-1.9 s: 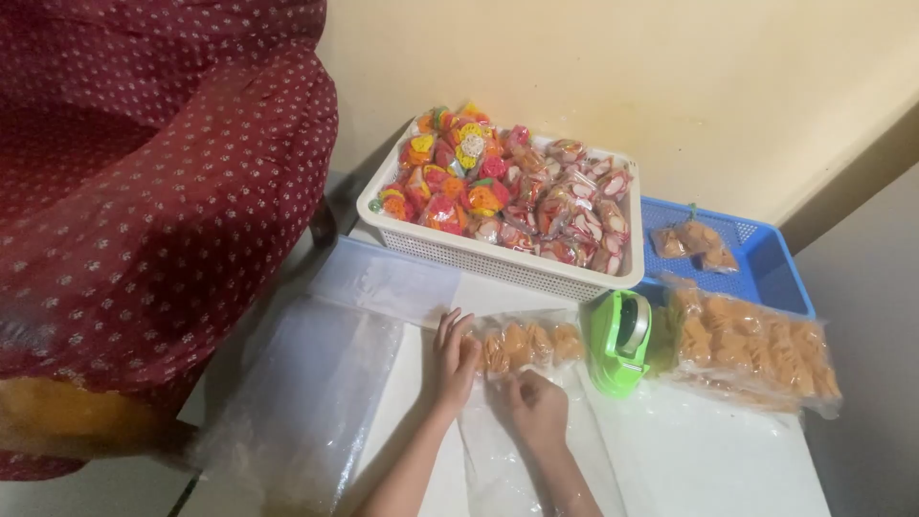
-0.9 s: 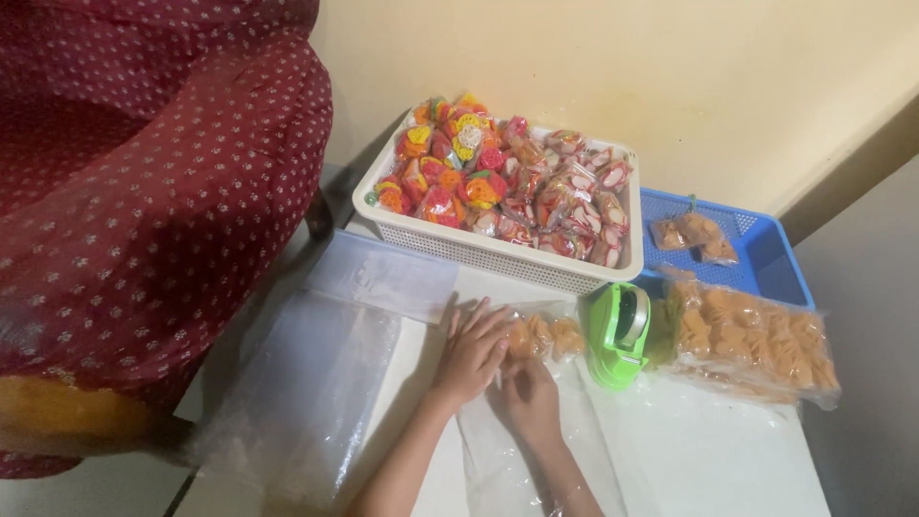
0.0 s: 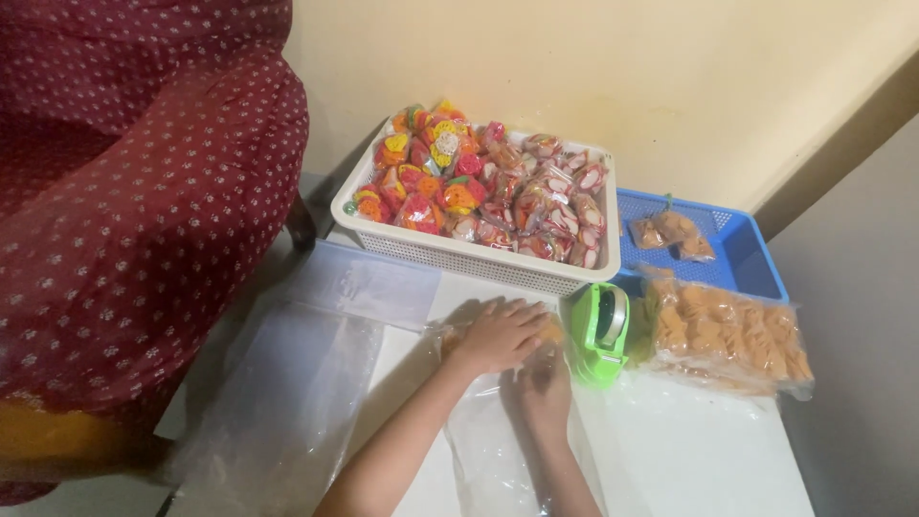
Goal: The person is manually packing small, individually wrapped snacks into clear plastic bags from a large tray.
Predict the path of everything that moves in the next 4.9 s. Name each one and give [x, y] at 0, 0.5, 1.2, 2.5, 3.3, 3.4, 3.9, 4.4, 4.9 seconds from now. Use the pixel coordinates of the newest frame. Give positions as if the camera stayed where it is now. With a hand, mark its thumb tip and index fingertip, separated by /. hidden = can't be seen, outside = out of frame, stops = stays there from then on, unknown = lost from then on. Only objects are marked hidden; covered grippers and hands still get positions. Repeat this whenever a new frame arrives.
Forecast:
clear plastic bag with snacks: [514, 412] [513, 415] [520, 414] [514, 417] [521, 430] [526, 430] [523, 418] [529, 416] [528, 407]
left hand: [540, 336]/[550, 314] [539, 338]/[551, 316] [537, 333]/[551, 312] [496, 352]/[503, 323] [480, 357]/[478, 340] [476, 356]/[472, 346] [465, 357]/[460, 346] [468, 355]/[467, 339] [532, 326]/[541, 317]
right hand: [518, 368]/[531, 341] [532, 375]/[535, 376] [486, 382]/[492, 361] [464, 377]/[499, 319] [576, 436]/[563, 408] [584, 423]/[573, 386] [689, 406]/[617, 415] [694, 408]/[643, 394] [736, 367]/[729, 370]

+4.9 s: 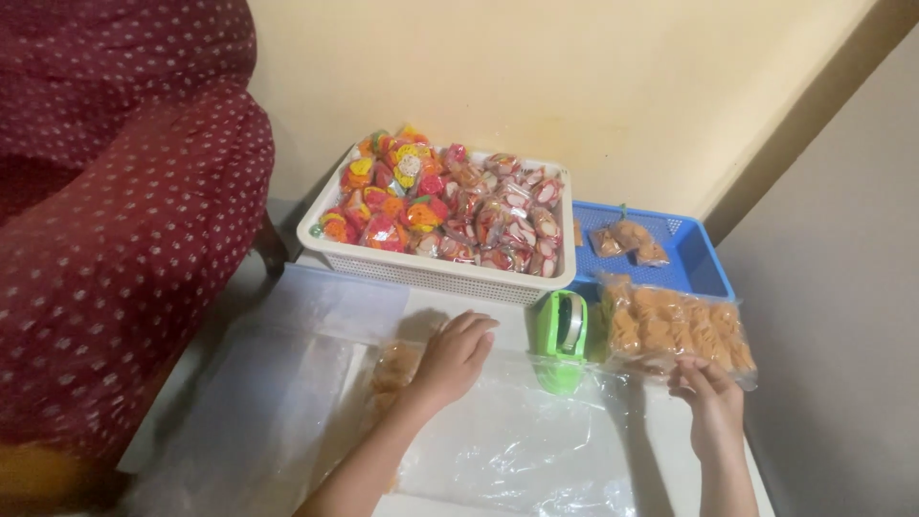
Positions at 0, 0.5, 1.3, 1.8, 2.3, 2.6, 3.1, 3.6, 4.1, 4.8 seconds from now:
clear plastic bag with snacks: [500, 431] [500, 431] [500, 431] [500, 431] [477, 430] [475, 426] stops
small orange snack packet: [649, 253] [649, 253] [661, 306] [670, 346] [603, 438] [561, 430] [504, 420] stops
left hand: [488, 334]/[498, 325] [617, 258]/[624, 258] [643, 251]/[646, 259] [633, 374]/[641, 350] [571, 495]/[595, 418] [576, 485]/[593, 415] [620, 362]/[627, 333] [603, 232]/[607, 232] [581, 215]/[586, 215] [568, 226]/[569, 244]
right hand: [683, 362]/[677, 366] [631, 268]/[637, 265] [622, 273]/[630, 268] [680, 351]/[702, 341] [617, 425]/[627, 417] [582, 439]/[567, 428] [675, 363]/[669, 360] [643, 252]/[647, 241] [600, 256]/[622, 224] [569, 245]/[567, 232]

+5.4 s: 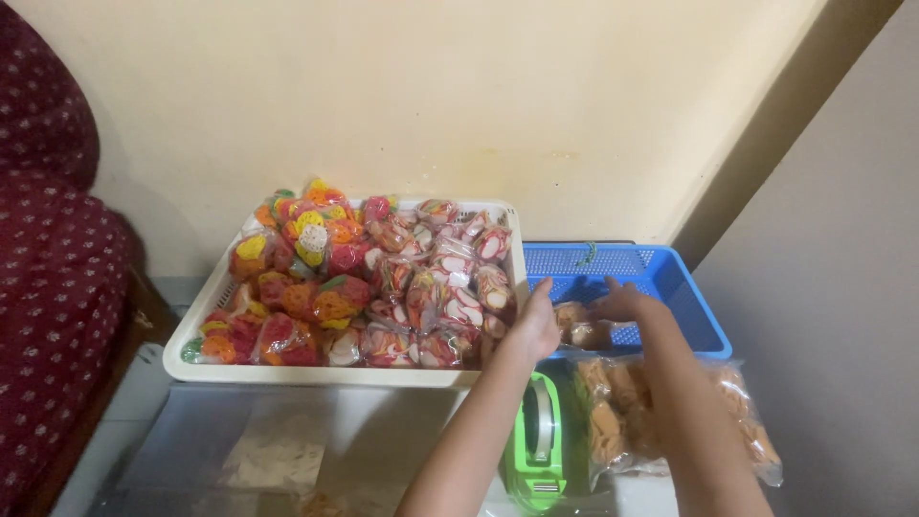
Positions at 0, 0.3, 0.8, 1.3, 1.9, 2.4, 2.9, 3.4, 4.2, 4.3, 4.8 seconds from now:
small orange snack packet: hidden hidden [605, 286] outside outside outside stops
small orange snack packet: [586, 335] [586, 335] [586, 335] [586, 335] [586, 335] [586, 335] [586, 335] [625, 417] outside outside outside
left hand: [544, 277]/[542, 300] [551, 275]/[547, 303] [577, 307]/[584, 287] outside outside outside [587, 362]/[585, 337] [610, 327]/[612, 330] outside outside outside
right hand: [577, 319]/[603, 278] [598, 337]/[603, 328] [603, 297]/[613, 259] outside outside outside [661, 365]/[652, 358] [579, 354]/[585, 341] [708, 516]/outside outside outside

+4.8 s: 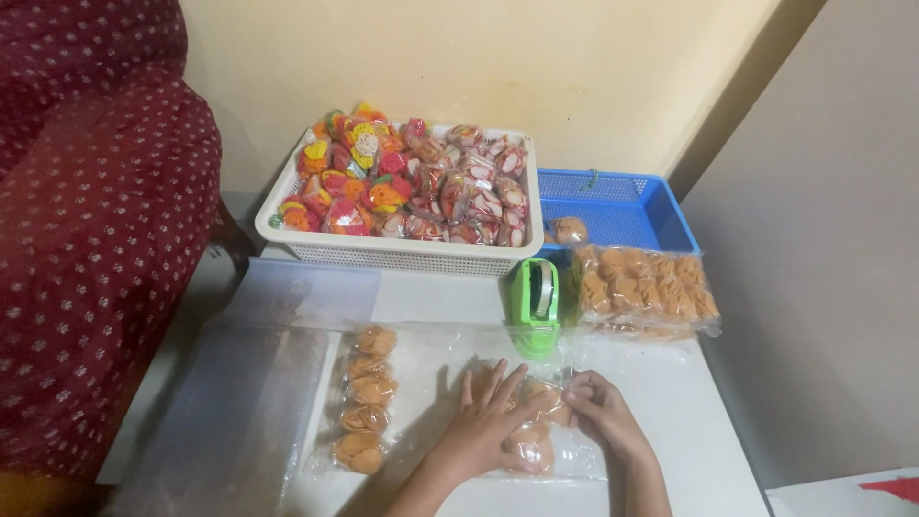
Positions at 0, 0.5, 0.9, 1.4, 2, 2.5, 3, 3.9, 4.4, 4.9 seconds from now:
small orange snack packet: [569, 230] [569, 230] [569, 230] hidden hidden [625, 249] [593, 387] [506, 366] stops
left hand: [534, 470]/[550, 396] [539, 424]/[546, 368] [563, 285]/[573, 253] [579, 203]/[574, 204] [580, 205]/[568, 209] [585, 279]/[599, 251] [540, 432]/[545, 361] [536, 424]/[542, 362] [566, 263]/[568, 246] [568, 206]/[558, 217]
right hand: [564, 395]/[567, 392] [597, 371]/[586, 373] [636, 285]/[629, 283] [557, 236]/[555, 220] [559, 232]/[567, 219] [611, 254]/[659, 230] [584, 370]/[583, 372] [582, 372]/[576, 368] [611, 271]/[608, 266] [559, 225]/[559, 217]

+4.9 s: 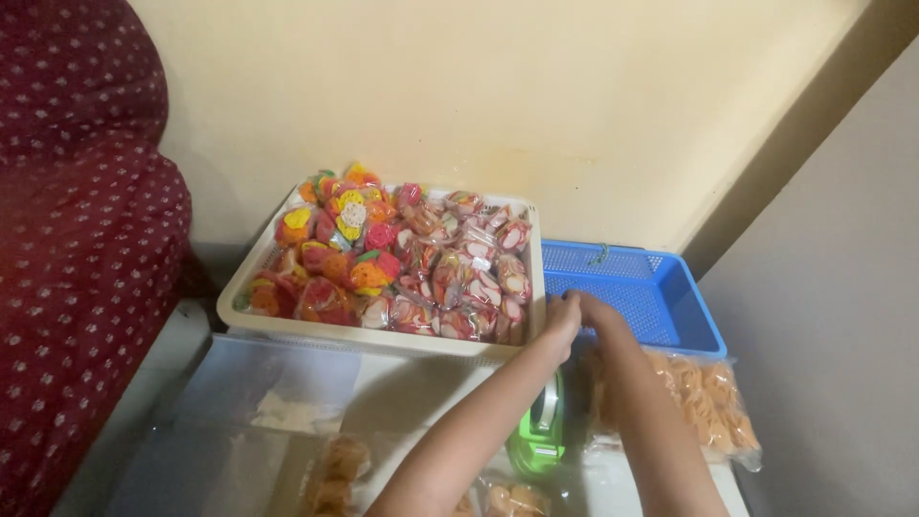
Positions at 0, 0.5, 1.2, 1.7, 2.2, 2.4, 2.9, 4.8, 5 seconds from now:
clear plastic bag with snacks: [459, 488] [459, 488] [454, 513] [453, 507] [450, 511] [453, 511] [453, 503] [469, 492] [471, 495]
small orange snack packet: [462, 503] [462, 503] [462, 503] [441, 489] [425, 483] [432, 484] [447, 487] hidden hidden
small orange snack packet: [514, 501] [514, 501] [514, 501] [514, 501] [514, 501] [514, 501] [514, 501] [429, 513] outside
small orange snack packet: hidden hidden [653, 463] [547, 487] [526, 478] stops
left hand: [574, 288]/[562, 295] [577, 292]/[567, 294] outside/[547, 496] outside/[528, 516] outside/[507, 507] outside/[451, 483] [421, 500]/[404, 450] [367, 455]/[363, 419] [368, 457]/[364, 423]
right hand: [563, 298]/[563, 288] [565, 284]/[567, 267] [658, 498]/[690, 473] outside/[547, 516] [573, 515]/[564, 514] [538, 515]/[530, 510] outside/[517, 484] outside outside

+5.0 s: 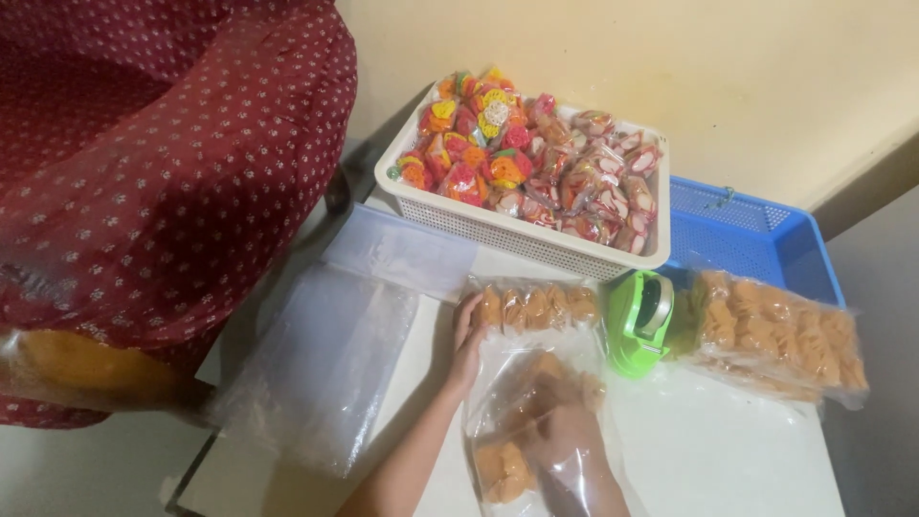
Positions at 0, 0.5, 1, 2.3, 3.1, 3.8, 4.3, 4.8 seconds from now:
small orange snack packet: [578, 417] [578, 417] [578, 417] [578, 417] [578, 417] [512, 398] [522, 360] [512, 353]
small orange snack packet: [544, 371] [543, 357] [543, 357] [495, 376] [486, 331] [488, 329] [487, 329] hidden
left hand: [484, 322]/[481, 296] [484, 323]/[481, 297] [481, 320]/[482, 296] [485, 323]/[484, 298] [504, 334]/[486, 298] [503, 334]/[488, 296] [504, 334]/[486, 296] [499, 330]/[500, 302]
right hand: [516, 430]/[499, 432] [508, 388]/[505, 371] [510, 397]/[511, 362] [506, 412]/[508, 341] [494, 364]/[496, 358] [507, 423]/[514, 383] [499, 367]/[532, 340] [504, 378]/[503, 336]

